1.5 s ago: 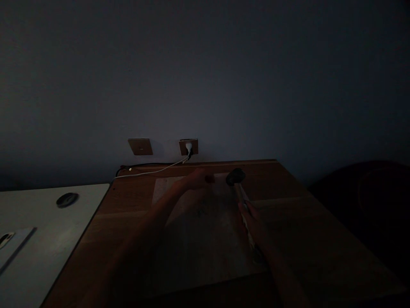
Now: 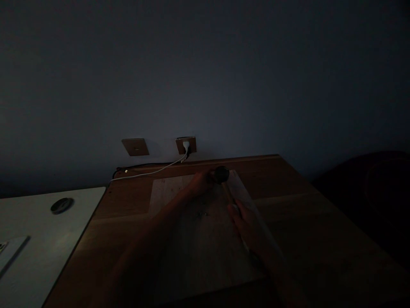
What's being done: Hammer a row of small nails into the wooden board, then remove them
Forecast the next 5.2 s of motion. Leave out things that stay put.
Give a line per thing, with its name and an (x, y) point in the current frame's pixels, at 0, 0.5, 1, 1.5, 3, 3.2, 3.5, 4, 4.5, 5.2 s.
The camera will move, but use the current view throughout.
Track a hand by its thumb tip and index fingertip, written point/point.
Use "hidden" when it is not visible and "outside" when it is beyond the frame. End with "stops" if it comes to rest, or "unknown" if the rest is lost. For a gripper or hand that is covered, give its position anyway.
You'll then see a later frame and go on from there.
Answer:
black-headed mallet with pale handle: (234, 207) (236, 206) (236, 206) (238, 206) (229, 205) (230, 206) (231, 207) (230, 208) (229, 207) (219, 209)
small nail: hidden hidden hidden hidden hidden hidden (208, 201) (201, 182) (200, 182) hidden
left hand: (215, 184)/(218, 170) (204, 202)/(215, 199) (203, 199)/(208, 200) (204, 184)/(208, 182) (206, 207)/(207, 200) (211, 215)/(212, 211) (202, 205)/(207, 208) (199, 186)/(204, 185) (197, 187)/(201, 184) (196, 187)/(197, 177)
right hand: (227, 205)/(224, 206) (230, 204)/(228, 208) (230, 205)/(228, 210) (231, 205)/(228, 208) (224, 205)/(220, 209) (225, 204)/(223, 203) (225, 204)/(222, 205) (223, 206)/(225, 213) (223, 205)/(223, 212) (212, 206)/(212, 212)

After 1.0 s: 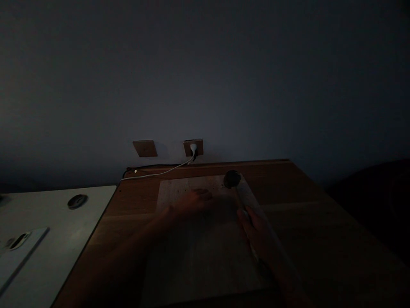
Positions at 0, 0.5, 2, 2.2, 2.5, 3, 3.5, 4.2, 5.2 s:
black-headed mallet with pale handle: (244, 211) (245, 211) (236, 210) (238, 211) (238, 212) (238, 213) (236, 211) (226, 213) (231, 212)
small nail: hidden hidden hidden hidden (215, 205) (208, 185) (207, 185) hidden hidden
left hand: (210, 203)/(215, 203) (211, 187)/(215, 185) (213, 210)/(214, 203) (218, 219)/(218, 215) (209, 208)/(214, 212) (206, 189)/(210, 188) (204, 190)/(208, 187) (203, 189)/(204, 179) (195, 189)/(200, 186)
right hand: (238, 210)/(236, 214) (239, 210)/(236, 213) (231, 209)/(227, 213) (232, 208)/(230, 208) (232, 209)/(229, 209) (231, 210)/(233, 218) (230, 209)/(230, 217) (220, 210)/(219, 215) (223, 208)/(225, 217)

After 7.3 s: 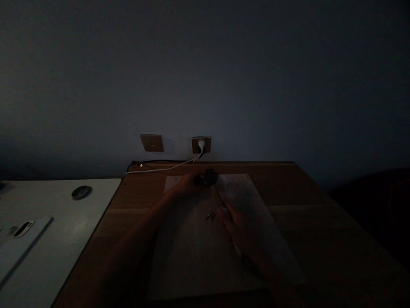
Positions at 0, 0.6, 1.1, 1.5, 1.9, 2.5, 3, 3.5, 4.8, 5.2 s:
black-headed mallet with pale handle: (225, 210) (236, 205) (235, 205) (235, 207) (232, 208) (216, 211) (222, 211) (246, 204) (231, 208) (212, 211)
left hand: (204, 188)/(208, 177) (211, 223)/(217, 214) (194, 185)/(199, 183) (196, 186)/(198, 184) (195, 187)/(198, 185) (196, 189)/(200, 175) (197, 190)/(200, 177) (225, 227)/(226, 226) (189, 188)/(191, 186) (189, 189)/(192, 176)
right hand: (218, 208)/(215, 209) (230, 199)/(226, 202) (227, 202)/(227, 211) (227, 202)/(226, 211) (224, 204)/(224, 212) (208, 209)/(207, 211) (215, 206)/(215, 213) (240, 196)/(236, 196) (223, 204)/(222, 212) (203, 207)/(203, 213)

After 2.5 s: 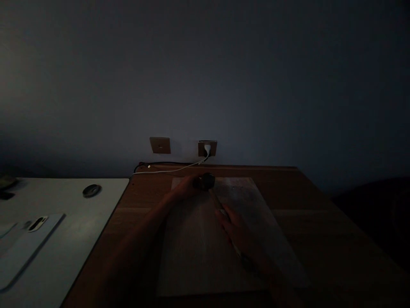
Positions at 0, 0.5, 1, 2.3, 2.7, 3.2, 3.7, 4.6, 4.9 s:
black-headed mallet with pale handle: (223, 212) (229, 212) (252, 206) (237, 209) (219, 211) (217, 210) (240, 205) stops
left hand: (202, 190)/(206, 177) (203, 192)/(206, 179) (231, 228)/(232, 228) (195, 190)/(197, 188) (195, 191)/(198, 178) (194, 191)/(198, 178) (214, 212)/(217, 211) (195, 198)/(200, 196) (208, 207)/(210, 205)
right hand: (216, 210)/(213, 212) (222, 207)/(221, 214) (247, 197)/(241, 198) (229, 206)/(228, 213) (211, 208)/(210, 213) (210, 209)/(209, 212) (233, 198)/(231, 201) (231, 201)/(228, 203) (231, 200)/(230, 206)

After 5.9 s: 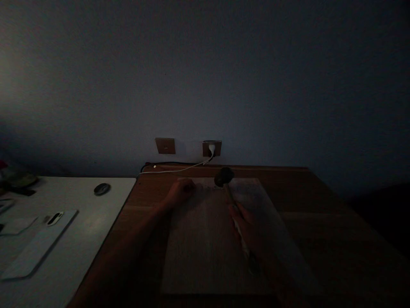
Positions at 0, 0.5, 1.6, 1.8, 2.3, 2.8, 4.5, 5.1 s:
black-headed mallet with pale handle: (235, 210) (217, 210) (212, 212) (219, 217) (225, 236) (212, 233) stops
pale wooden board: (225, 227) (225, 227) (225, 227) (225, 227) (225, 227) (221, 227) (223, 233) (219, 234)
small nail: (193, 186) (190, 186) (189, 186) (189, 186) hidden hidden (198, 193) hidden
left hand: (191, 191)/(194, 189) (192, 190)/(197, 183) (191, 191)/(195, 180) (191, 191)/(195, 183) (192, 190)/(196, 184) (176, 204)/(186, 185) (182, 208)/(181, 215) (190, 191)/(195, 194)
right hand: (228, 206)/(227, 213) (209, 207)/(209, 212) (203, 209)/(202, 211) (208, 214)/(208, 213) (220, 230)/(223, 231) (233, 256)/(227, 235) (301, 248)/(289, 240) (242, 189)/(237, 186)

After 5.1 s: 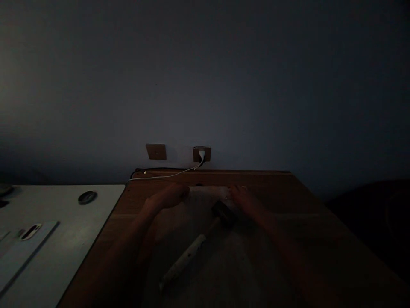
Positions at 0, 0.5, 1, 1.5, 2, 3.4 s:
left hand: (181, 197)/(185, 199) (186, 198)/(190, 202) (184, 199)/(190, 203) (192, 195)/(193, 196) (198, 182)/(201, 189) (192, 199)/(196, 200)
right hand: (231, 193)/(226, 190) (225, 198)/(225, 201) (221, 197)/(216, 197) (219, 196)/(215, 200) (198, 190)/(192, 188) (206, 197)/(199, 197)

